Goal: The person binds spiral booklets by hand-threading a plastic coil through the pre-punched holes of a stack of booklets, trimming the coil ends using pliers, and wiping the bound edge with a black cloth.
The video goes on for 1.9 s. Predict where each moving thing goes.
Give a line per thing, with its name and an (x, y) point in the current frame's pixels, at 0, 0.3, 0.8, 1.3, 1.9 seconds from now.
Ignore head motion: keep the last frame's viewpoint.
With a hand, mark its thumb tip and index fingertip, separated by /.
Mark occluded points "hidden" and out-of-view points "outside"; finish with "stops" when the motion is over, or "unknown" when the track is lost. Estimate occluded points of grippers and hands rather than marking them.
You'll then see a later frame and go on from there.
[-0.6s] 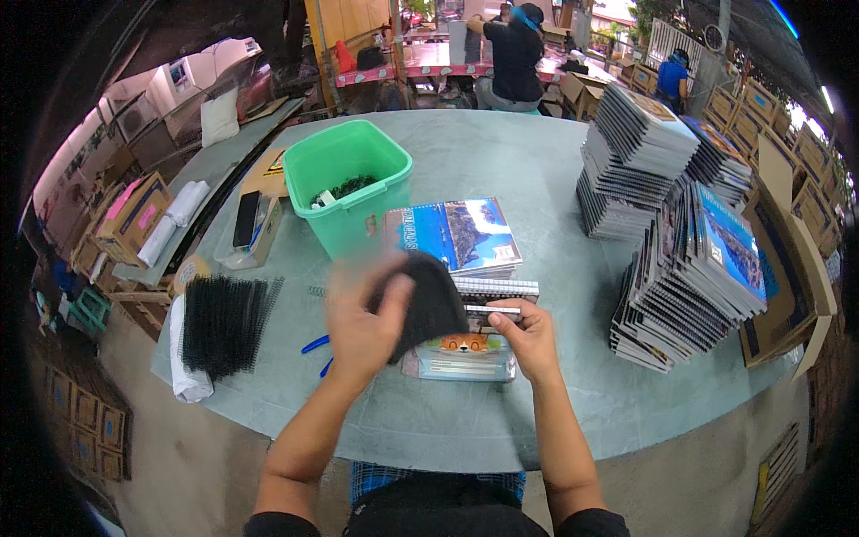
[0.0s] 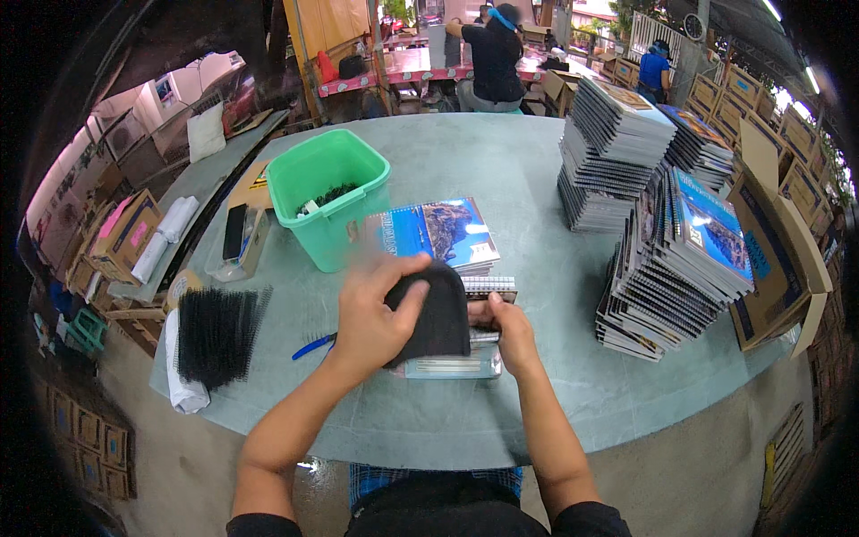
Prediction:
black rounded pad: (428, 311) (418, 308) (438, 299) (444, 414) (444, 414)
dark-covered punched booklet: (474, 320) (470, 318) (483, 313) (415, 319) (407, 324)
black plastic spiral coil: (317, 300) (323, 302) (335, 305) (395, 299) (390, 306)
left hand: (419, 289)/(422, 260) (386, 288)/(378, 265) (444, 297)/(452, 278) (470, 329)/(480, 305) (491, 330)/(489, 317)
right hand: (493, 291)/(459, 310) (469, 308)/(463, 307) (500, 292)/(466, 305) (474, 319)/(469, 307) (482, 326)/(475, 325)

